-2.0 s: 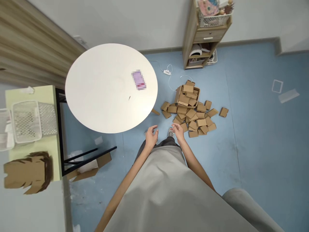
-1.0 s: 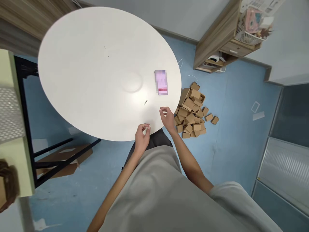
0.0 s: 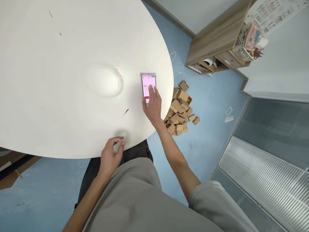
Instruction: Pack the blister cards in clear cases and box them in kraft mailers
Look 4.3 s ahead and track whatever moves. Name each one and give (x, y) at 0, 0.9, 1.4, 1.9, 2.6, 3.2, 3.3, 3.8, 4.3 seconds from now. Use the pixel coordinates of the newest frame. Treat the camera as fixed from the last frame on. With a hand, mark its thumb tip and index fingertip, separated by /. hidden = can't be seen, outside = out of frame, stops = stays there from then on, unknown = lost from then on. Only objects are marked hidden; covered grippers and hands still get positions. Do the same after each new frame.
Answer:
left hand: (124, 142)/(122, 142) outside outside outside unknown
right hand: (141, 97)/(145, 85) outside outside outside unknown

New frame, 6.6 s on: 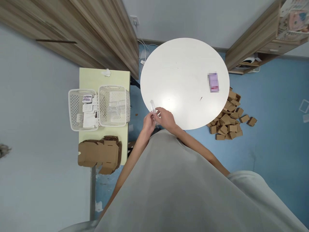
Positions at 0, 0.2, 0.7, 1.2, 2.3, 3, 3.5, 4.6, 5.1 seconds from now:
clear hinged plastic case: (154, 112) (158, 111) (163, 107) hidden (163, 107) stops
blister card with teal pieces: hidden hidden hidden hidden hidden (106, 109) (149, 110) (164, 111) (164, 112)
left hand: (154, 110)/(155, 110) (155, 112)/(155, 111) (148, 120)/(147, 119) (130, 124)/(129, 124) (92, 109)/(85, 106) (103, 111)/(108, 107) (146, 111)/(147, 112) (161, 115)/(160, 113) (161, 111)/(158, 107)
right hand: (154, 114)/(154, 110) (162, 111)/(162, 112) (166, 108)/(166, 108) unknown

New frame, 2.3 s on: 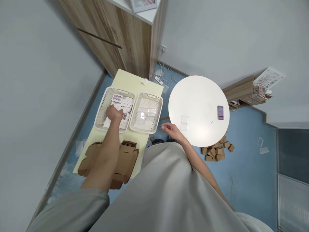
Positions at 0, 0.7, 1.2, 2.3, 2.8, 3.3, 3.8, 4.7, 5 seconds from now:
clear hinged plastic case: (184, 123) (184, 123) (184, 123) (184, 123) (184, 122) (184, 126) (189, 126) (192, 122) (191, 122)
blister card with teal pieces: hidden (159, 115) (190, 123) (184, 125) (183, 126) (185, 130) (189, 128) (192, 122) (191, 123)
left hand: (123, 109)/(116, 105) (159, 115)/(158, 113) (186, 123)/(183, 124) (182, 129)/(179, 127) (181, 125)/(178, 121) (182, 126)/(181, 125) (186, 123)/(185, 121) (189, 124)/(184, 123) (189, 125)/(184, 123)
right hand: (161, 127)/(160, 127) (165, 122)/(164, 121) (191, 123)/(189, 125) (185, 128)/(186, 130) (186, 124)/(186, 123) (187, 127)/(186, 126) (194, 123)/(190, 124) (194, 126)/(192, 121) (193, 126)/(191, 122)

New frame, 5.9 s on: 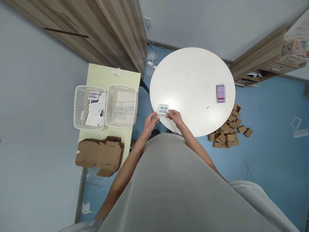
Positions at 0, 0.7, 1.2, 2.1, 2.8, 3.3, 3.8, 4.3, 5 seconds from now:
clear hinged plastic case: (163, 110) (162, 101) stops
blister card with teal pieces: (163, 110) (162, 101) stops
left hand: (159, 116)/(157, 112) (159, 123)/(158, 122) (159, 126)/(157, 125) (141, 173)/(141, 173) (113, 207)/(118, 211) (106, 186)/(110, 192) (120, 167)/(120, 168) (120, 167)/(121, 165) (125, 163)/(125, 160)
right hand: (165, 112)/(168, 111) (165, 105)/(165, 103) (163, 112)/(163, 111) (145, 165)/(147, 162) (119, 192)/(121, 189) unknown

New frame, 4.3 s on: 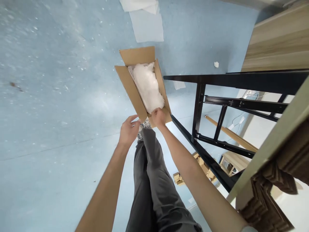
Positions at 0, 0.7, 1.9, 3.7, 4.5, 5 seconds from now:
long white wrapping sheet: (147, 87) (151, 88) (139, 96) outside (301, 197) (299, 188)
open cardboard carton of wrapping sheets: (145, 88) (149, 88) (133, 83) stops
left hand: (140, 120)/(139, 116) (139, 116)/(143, 111) (128, 105)/(132, 108) outside outside outside
right hand: (154, 111)/(153, 112) (151, 111)/(149, 112) (134, 125)/(135, 125) outside (273, 214)/(262, 204) (281, 208)/(276, 200)

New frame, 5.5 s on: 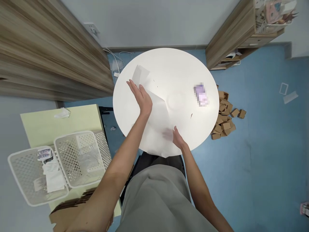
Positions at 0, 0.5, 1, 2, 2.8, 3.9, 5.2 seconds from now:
clear hinged plastic case: (139, 129) (139, 129) (139, 129) (160, 136) (158, 137) stops
blister card with teal pieces: (139, 129) (139, 129) (139, 129) (161, 136) (158, 137) stops
long white wrapping sheet: (155, 114) (158, 105) (164, 105) (164, 103) (162, 102) (165, 101) (141, 90)
left hand: (141, 82)/(130, 76) (169, 102)/(158, 91) (165, 116)/(161, 107) (159, 140)/(163, 130) (155, 134)/(158, 134) (168, 97)/(165, 92) (126, 41)/(126, 45)
right hand: (169, 130)/(165, 131) (173, 127)/(173, 131) (176, 133)/(176, 138) (173, 142)/(176, 138) (159, 142)/(158, 144) (155, 141)/(154, 138) (156, 141)/(153, 140)

